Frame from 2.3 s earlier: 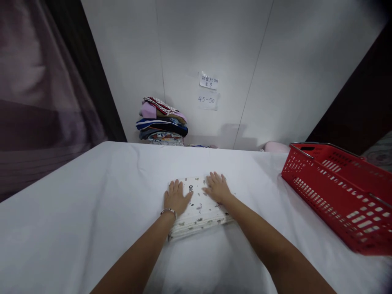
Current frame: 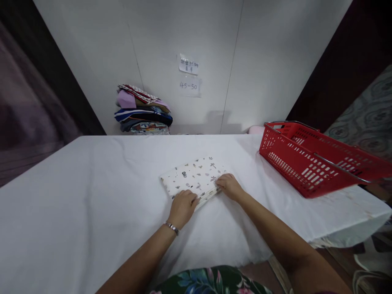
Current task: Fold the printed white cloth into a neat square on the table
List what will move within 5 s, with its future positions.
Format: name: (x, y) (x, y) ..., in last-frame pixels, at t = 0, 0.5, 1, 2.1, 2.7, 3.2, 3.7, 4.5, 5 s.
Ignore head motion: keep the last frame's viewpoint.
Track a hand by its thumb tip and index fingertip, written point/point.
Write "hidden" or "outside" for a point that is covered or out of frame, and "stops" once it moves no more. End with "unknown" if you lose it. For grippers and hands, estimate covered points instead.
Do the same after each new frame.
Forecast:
left hand: (199, 198)/(197, 202) (198, 196)/(198, 202) (199, 195)/(199, 199) (200, 199)/(201, 200) (201, 200)/(200, 204) (205, 199)/(207, 188) (205, 200)/(206, 188) (186, 178)/(180, 169) (175, 173)/(172, 170)
right hand: (218, 184)/(216, 187) (218, 185)/(218, 189) (217, 185)/(217, 189) (222, 187)/(216, 187) (222, 186)/(216, 186) (212, 174)/(212, 164) (199, 167)/(201, 158) (196, 166)/(198, 159) (209, 161)/(210, 155)

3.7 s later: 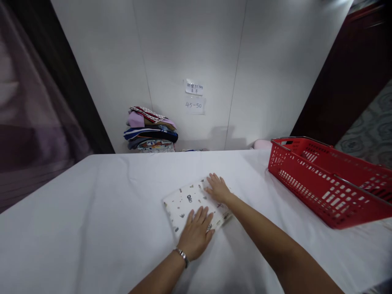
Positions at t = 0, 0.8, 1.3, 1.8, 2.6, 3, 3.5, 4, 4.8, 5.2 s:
folded white printed cloth: (196, 207) (196, 207) (201, 209) (187, 202) (187, 206) (195, 204) (201, 210) (202, 212) stops
left hand: (213, 231)/(214, 215) (191, 202)/(185, 192) (180, 196)/(177, 191) (170, 181)/(167, 177) (216, 216)/(218, 201) (215, 210)/(217, 202) (216, 212)/(214, 200) (217, 213)/(216, 205) (218, 210)/(217, 209) (218, 209)/(217, 210)
right hand: (205, 189)/(207, 178) (203, 187)/(204, 178) (216, 181)/(217, 174) (217, 201)/(220, 196) (223, 203)/(220, 205) (221, 206)/(220, 202) (222, 210)/(221, 199) stops

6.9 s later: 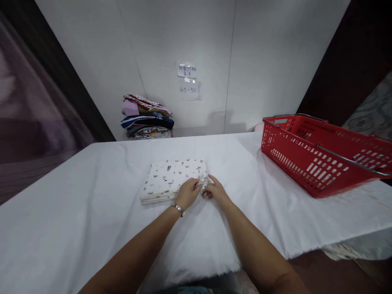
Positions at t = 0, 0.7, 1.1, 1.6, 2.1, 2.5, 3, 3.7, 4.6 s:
left hand: (200, 185)/(202, 184) (200, 187)/(203, 187) (200, 187)/(204, 187) (203, 185)/(204, 188) (202, 188)/(205, 184) (202, 191)/(206, 187) (138, 200)/(139, 193) (147, 207)/(153, 198) (155, 199)/(157, 199)

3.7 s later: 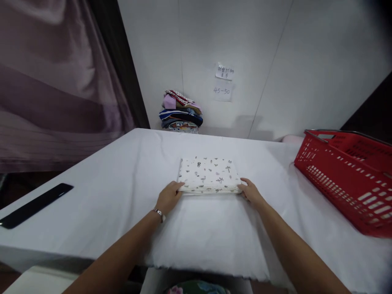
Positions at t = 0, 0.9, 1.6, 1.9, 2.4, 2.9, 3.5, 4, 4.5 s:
left hand: (179, 192)/(184, 185) (187, 187)/(188, 187) stops
right hand: (239, 184)/(240, 178) (236, 181)/(239, 175) (210, 171)/(212, 163) (182, 171)/(184, 162) (192, 169)/(193, 161) (204, 167)/(205, 160) (231, 172)/(233, 176) (234, 168)/(237, 165) (221, 171)/(225, 162)

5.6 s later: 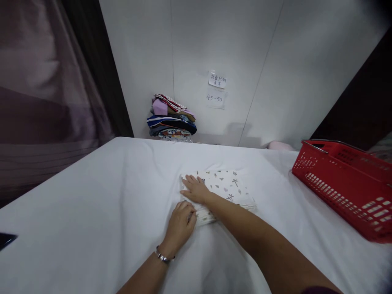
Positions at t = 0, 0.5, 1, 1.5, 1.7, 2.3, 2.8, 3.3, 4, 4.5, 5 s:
folded white printed cloth: (216, 194) (216, 194) (216, 194) (215, 195) (215, 198) (214, 210) (215, 210) (214, 209) stops
left hand: (195, 213)/(197, 216) (195, 212)/(197, 216) (187, 205)/(189, 202) (191, 205)/(185, 198) (184, 204)/(179, 195) (176, 224)/(172, 211) (206, 233)/(208, 228) (206, 230)/(207, 233) (209, 233)/(208, 235) (207, 229)/(206, 234) (209, 238)/(209, 236)
right hand: (180, 192)/(181, 180) (218, 179)/(219, 171) (238, 185)/(240, 176) (244, 195)/(244, 198) (245, 201)/(241, 200) (251, 223)/(251, 206) (233, 231)/(228, 229) (235, 230)/(229, 228) (233, 232)/(230, 233) (229, 233)/(226, 230) (231, 236)/(224, 232)

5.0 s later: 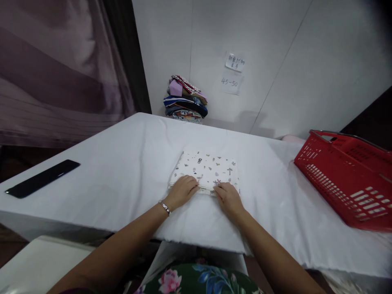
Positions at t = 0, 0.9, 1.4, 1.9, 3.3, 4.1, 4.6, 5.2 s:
folded white printed cloth: (206, 172) (207, 174) (206, 174) (206, 174) (206, 174) (205, 173) (214, 165) (220, 165)
left hand: (199, 188)/(199, 188) (191, 186)/(193, 185) (199, 196)/(208, 187) (185, 183)/(188, 183) (198, 161)/(194, 155) (189, 162)/(181, 157) unknown
right hand: (217, 192)/(212, 189) (216, 194)/(211, 190) (219, 196)/(212, 189) (206, 203)/(203, 187) (218, 164)/(224, 158) (230, 177)/(235, 166) (240, 165)/(246, 159) (210, 180)/(204, 175)

